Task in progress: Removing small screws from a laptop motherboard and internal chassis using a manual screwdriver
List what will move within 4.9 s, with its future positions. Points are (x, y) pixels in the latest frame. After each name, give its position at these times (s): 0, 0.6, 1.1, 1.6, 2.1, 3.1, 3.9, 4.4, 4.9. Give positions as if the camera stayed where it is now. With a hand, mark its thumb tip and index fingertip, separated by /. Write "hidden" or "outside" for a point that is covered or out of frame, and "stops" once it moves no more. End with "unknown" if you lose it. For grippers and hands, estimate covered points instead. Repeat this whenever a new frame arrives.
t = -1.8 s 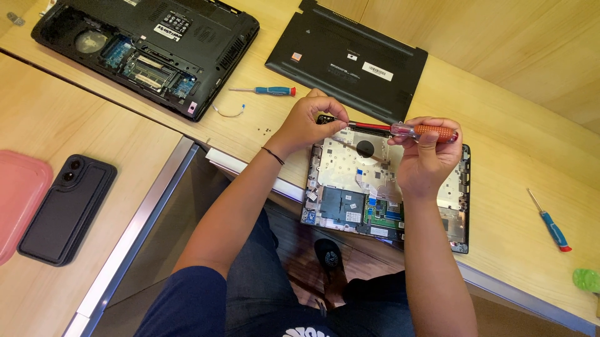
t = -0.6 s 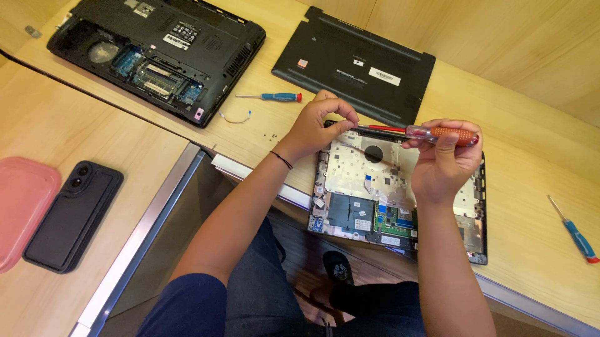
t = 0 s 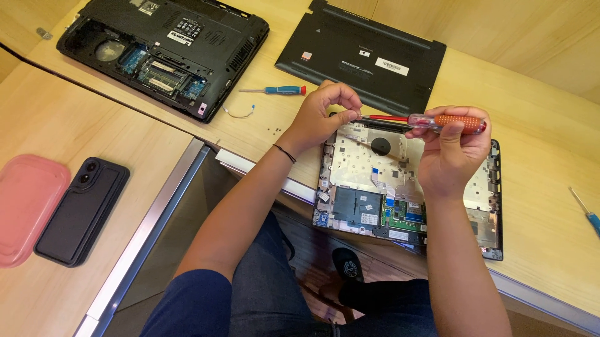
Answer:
red-handled screwdriver: (431, 122) (427, 122) (436, 121) (420, 122) (417, 123) (415, 125) (413, 125) (409, 126) (389, 104)
left hand: (358, 114)/(359, 106) (357, 112)/(359, 105) (357, 113)/(363, 108) (351, 122)/(356, 128) (349, 123)/(357, 128) (348, 124)/(358, 128) (349, 125)/(358, 128) (349, 123)/(358, 128) (347, 115)/(355, 122)
right hand: (458, 120)/(452, 114) (449, 123)/(449, 114) (464, 120)/(461, 111) (440, 114)/(440, 113) (434, 116)/(436, 114) (429, 118)/(432, 115) (427, 121)/(432, 115) (418, 124)/(427, 113) (379, 105)/(389, 81)

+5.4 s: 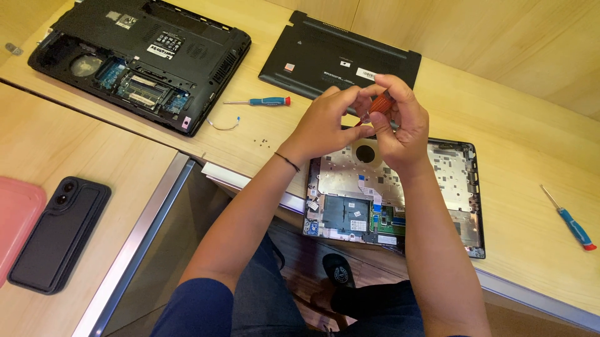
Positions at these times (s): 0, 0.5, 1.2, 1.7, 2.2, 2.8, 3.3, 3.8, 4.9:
red-handled screwdriver: (374, 111) (383, 111) stops
left hand: (372, 129)/(370, 108) (370, 122)/(366, 113) (343, 135)/(347, 130) (343, 131)/(346, 130) stops
right hand: (370, 109)/(377, 77) (379, 109)/(399, 79) (386, 105)/(405, 78) (384, 106)/(403, 78) (386, 105)/(405, 77) (386, 106)/(405, 77) (388, 105)/(406, 77) (386, 106)/(406, 77) (386, 107)/(403, 82)

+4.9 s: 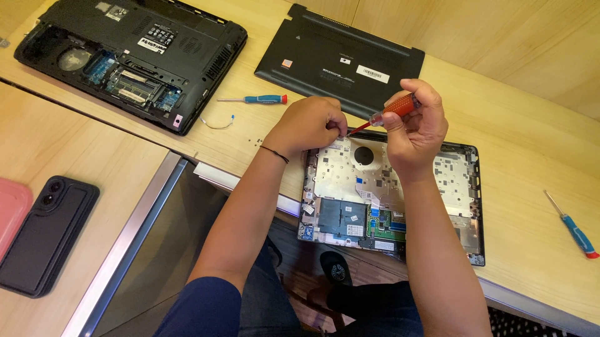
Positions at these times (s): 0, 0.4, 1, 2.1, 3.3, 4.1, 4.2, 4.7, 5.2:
red-handled screwdriver: (384, 114) (382, 114) (377, 112) (369, 114) (357, 112) (355, 119) (353, 121) (349, 131) (404, 150)
left hand: (335, 132)/(344, 133) (353, 124)/(358, 120) (372, 123)/(370, 118) (368, 121)/(364, 114) (363, 120)/(369, 106) (357, 117)/(359, 125) (356, 117)/(361, 120) (262, 124)/(268, 117) (244, 141)/(245, 135)
right hand: (385, 111)/(403, 84) (380, 111)/(403, 82) (372, 113)/(384, 83) (365, 114)/(362, 90) (374, 118)/(369, 111) (375, 116)/(362, 125) (376, 133)/(361, 122) (354, 126)/(366, 123) (405, 157)/(404, 150)

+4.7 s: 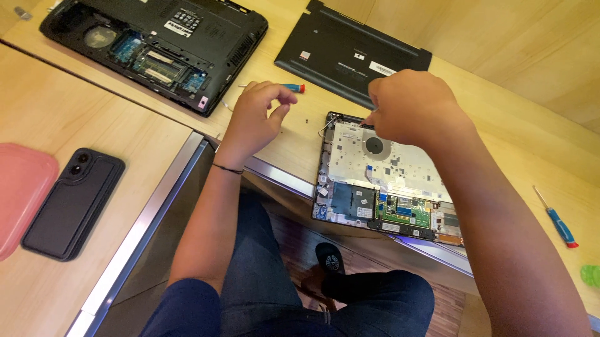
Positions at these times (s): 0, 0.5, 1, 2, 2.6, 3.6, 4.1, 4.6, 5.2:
red-handled screwdriver: (369, 120) (419, 139) (483, 175) (475, 164) (475, 164) (453, 167) (453, 167) (459, 161) (456, 148)
left hand: (288, 109)/(296, 103) (267, 125)/(269, 119) (271, 125)/(269, 125) (400, 134)/(405, 131) (399, 139)/(405, 137) (395, 132)/(403, 131) (395, 134)/(401, 133) stops
right hand: (375, 115)/(385, 113) (420, 144)/(419, 139) (487, 179)/(492, 173) (477, 167)/(484, 161) (474, 168)/(481, 162) (449, 171)/(457, 162) (450, 170)/(456, 163) (453, 165)/(459, 158) (455, 152)/(459, 144)

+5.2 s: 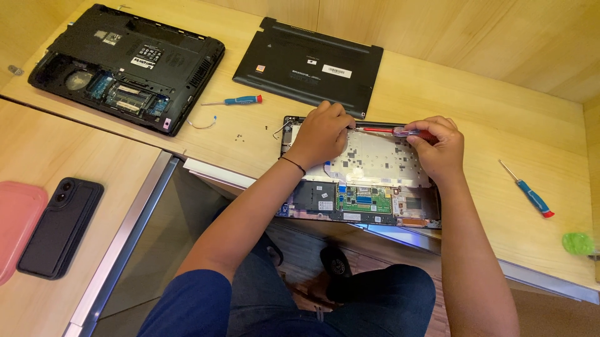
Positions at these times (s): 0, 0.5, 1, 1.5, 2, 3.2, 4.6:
red-handled screwdriver: (406, 132) (408, 133) (408, 134) (405, 135) (403, 133) (381, 112) (437, 140)
left hand: (344, 130)/(351, 127) (346, 131)/(353, 129) (347, 131)/(354, 128) (346, 132)/(353, 127) (345, 131)/(352, 127) (379, 126)/(375, 113) (361, 129)/(366, 130)
right hand: (406, 136)/(408, 128) (410, 137)/(411, 129) (408, 137)/(410, 129) (405, 137)/(408, 130) (405, 135)/(405, 130) (371, 123)/(378, 111) (446, 138)/(444, 135)

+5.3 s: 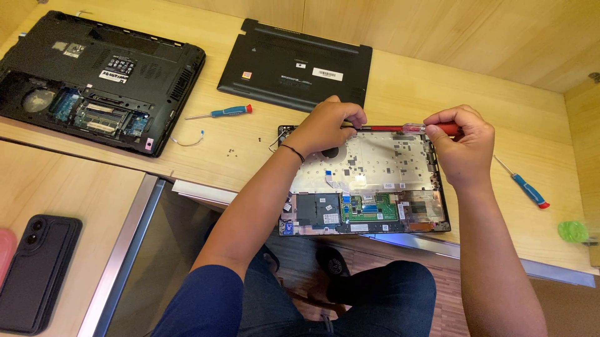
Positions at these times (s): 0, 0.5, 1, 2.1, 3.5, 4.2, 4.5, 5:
red-handled screwdriver: (420, 128) (414, 129) (424, 135) (414, 133) (422, 139) (399, 143) stops
tiny screw: hidden hidden (358, 105) (355, 105) (363, 119) hidden hidden hidden
left hand: (354, 133)/(364, 126) (356, 128)/(363, 125) (353, 97)/(354, 94) (355, 99)/(356, 89) (362, 111)/(364, 108) (342, 125)/(350, 124) stops
right hand: (428, 126)/(428, 123) (421, 127)/(421, 124) (433, 135)/(436, 134) (421, 134)/(422, 135) (423, 145)/(433, 137) (401, 146)/(407, 138) stops

